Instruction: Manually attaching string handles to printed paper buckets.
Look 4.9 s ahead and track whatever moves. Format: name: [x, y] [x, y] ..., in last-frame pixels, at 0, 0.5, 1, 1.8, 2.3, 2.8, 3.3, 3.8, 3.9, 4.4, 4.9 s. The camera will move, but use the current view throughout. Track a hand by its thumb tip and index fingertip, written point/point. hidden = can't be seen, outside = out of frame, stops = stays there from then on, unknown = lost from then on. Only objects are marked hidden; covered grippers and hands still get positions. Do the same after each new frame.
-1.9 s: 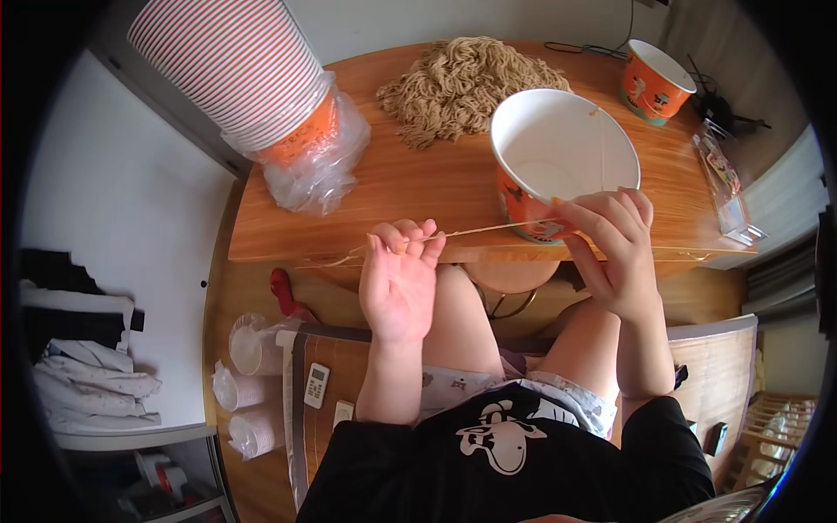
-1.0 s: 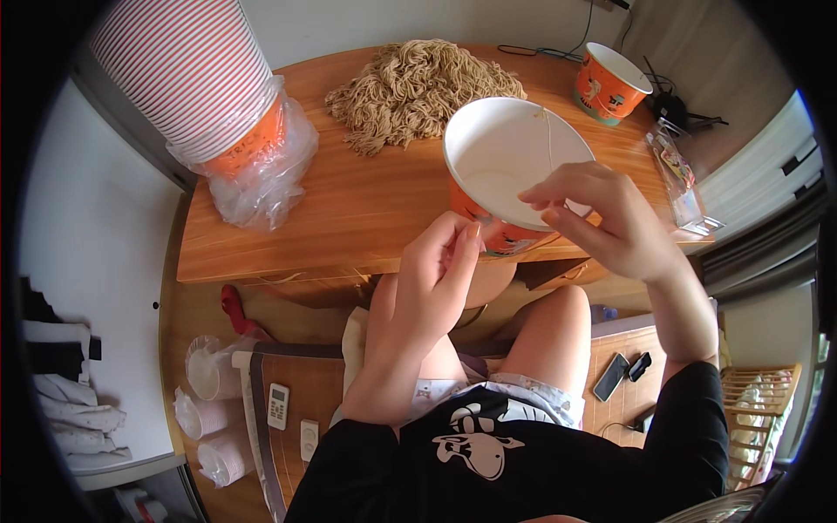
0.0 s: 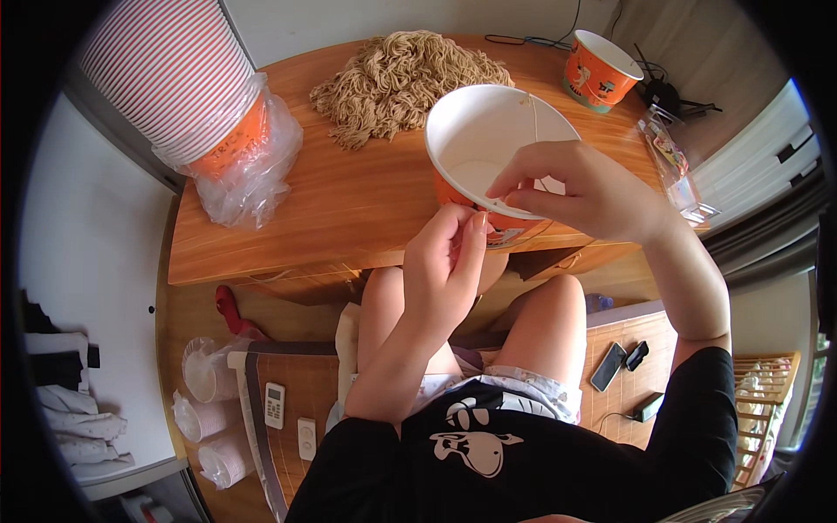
beige string handle: [536, 131] [544, 164] [562, 178] [563, 187] [558, 192] [559, 193] [563, 189] [558, 187] [555, 189] [527, 171] [520, 171]
left hand: [481, 221]/[482, 227] [493, 225]/[497, 229] [493, 229]/[501, 221] [481, 239]/[484, 232] [486, 245]/[489, 227] [484, 245]/[485, 231] [481, 247]/[483, 232] [484, 239]/[481, 226] [487, 238]/[482, 225] [483, 235]/[483, 226] [482, 229]/[479, 218]
right hand: [521, 199]/[505, 191] [518, 189]/[513, 186] [518, 249]/[517, 233] [497, 263]/[508, 250] [495, 268]/[502, 263] [499, 263]/[506, 255] [500, 247]/[508, 237] [505, 250]/[511, 239] [510, 249]/[517, 238] [506, 242]/[502, 223] [503, 243]/[498, 227]

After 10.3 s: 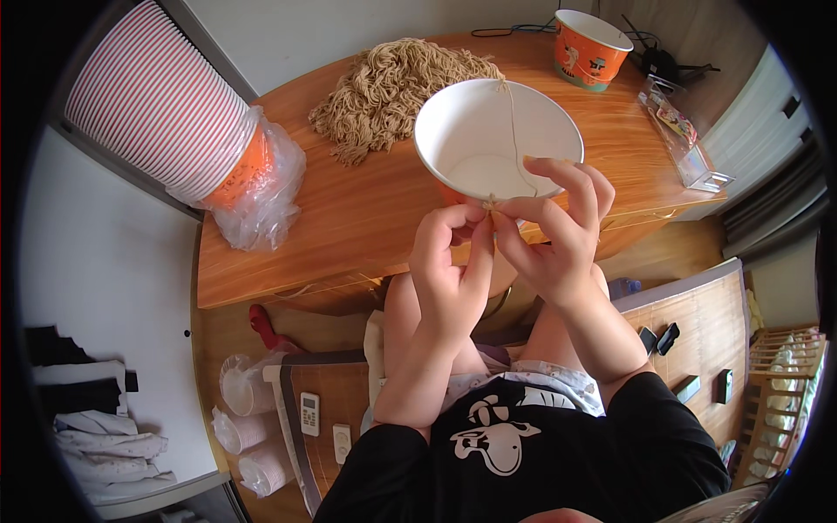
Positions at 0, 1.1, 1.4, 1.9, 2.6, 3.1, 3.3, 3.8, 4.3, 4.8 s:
beige string handle: [517, 160] [512, 145] [512, 146] [513, 145] [507, 139] [508, 150] [506, 152] [510, 155] [514, 161] [533, 165]
left hand: [486, 224]/[477, 215] [478, 230]/[471, 219] [475, 225]/[468, 221] [473, 224]/[470, 225] [465, 214]/[468, 214] [475, 216]/[474, 210] [481, 221]/[481, 215] [485, 226]/[486, 215] [497, 234]/[494, 219] [504, 241]/[502, 222]
right hand: [502, 217]/[507, 209] [501, 225]/[498, 208] [500, 226]/[499, 210] [500, 225]/[502, 214] [508, 219]/[498, 206] [507, 223]/[501, 209] [512, 224]/[507, 211] [513, 224]/[509, 209] [517, 225]/[518, 216] [517, 236]/[525, 231]

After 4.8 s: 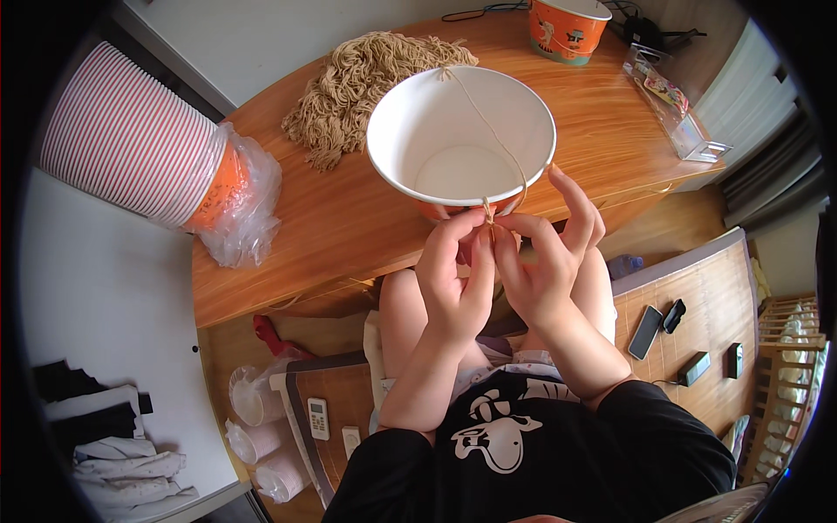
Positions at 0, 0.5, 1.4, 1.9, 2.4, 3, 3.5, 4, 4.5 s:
orange printed paper bucket: [460, 144] [459, 143] [467, 143] [486, 139] [488, 144] [484, 148] [480, 147] [500, 65] outside
beige string handle: [509, 152] [505, 156] [503, 155] [512, 152] [542, 151] [560, 190] [552, 194] [557, 82] outside
left hand: [485, 236]/[481, 217] [479, 237]/[480, 216] [484, 232]/[485, 217] [481, 222]/[489, 215] [464, 229]/[474, 226] [499, 232]/[495, 201] [487, 240]/[429, 182] [505, 104]/[427, 64] outside
right hand: [499, 230]/[505, 224] [502, 237]/[505, 226] [499, 240]/[500, 234] [500, 238]/[499, 237] [549, 229]/[562, 205] [558, 143]/[548, 139] unknown

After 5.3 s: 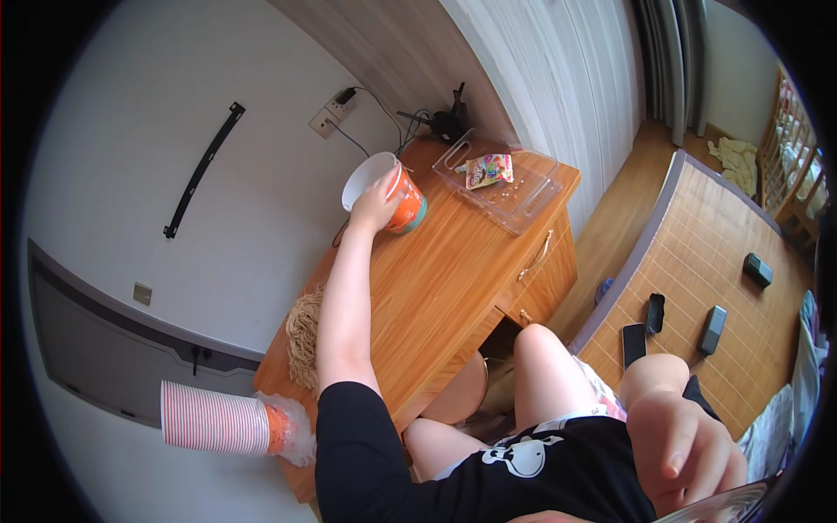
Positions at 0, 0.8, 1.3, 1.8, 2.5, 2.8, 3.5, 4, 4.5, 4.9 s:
orange printed paper bucket: hidden hidden hidden [166, 410] [106, 381] [114, 376] [369, 348] [369, 317] [376, 340] [382, 359]
left hand: [404, 188]/[394, 163] [347, 226]/[322, 204] [159, 403]/[143, 397] [163, 398]/[166, 399] [109, 384]/[107, 387] [125, 382]/[121, 383] [326, 347]/[324, 344] [368, 360]/[331, 315] unknown

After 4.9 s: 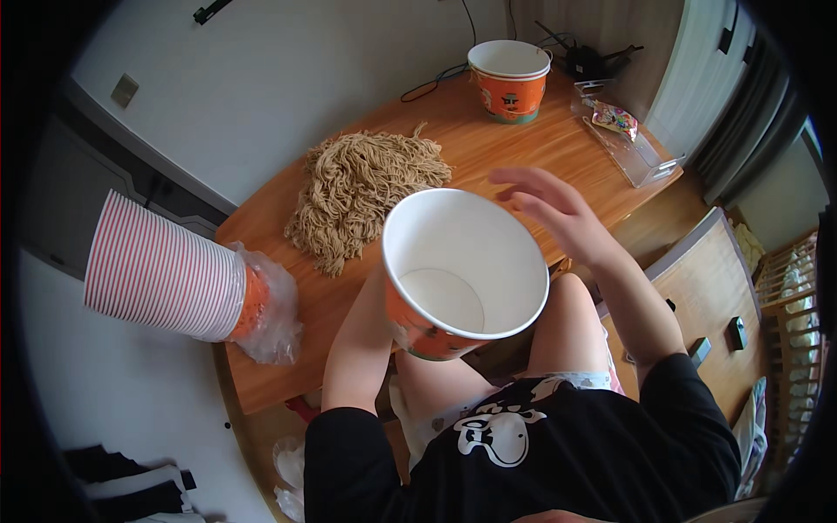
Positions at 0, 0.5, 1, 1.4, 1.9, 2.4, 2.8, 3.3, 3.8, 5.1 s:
orange printed paper bucket: [478, 241] [481, 276] [475, 274] [459, 269] [457, 272] [458, 278] [458, 274] [462, 274] [468, 270] [519, 207]
right hand: [522, 201]/[503, 178] [498, 217]/[479, 210] [501, 211]/[483, 214] [497, 212]/[487, 210] [493, 209]/[481, 212] [506, 203]/[488, 218] [494, 214]/[487, 215] [490, 212]/[484, 215] [494, 206]/[485, 212] [647, 144]/[648, 138]

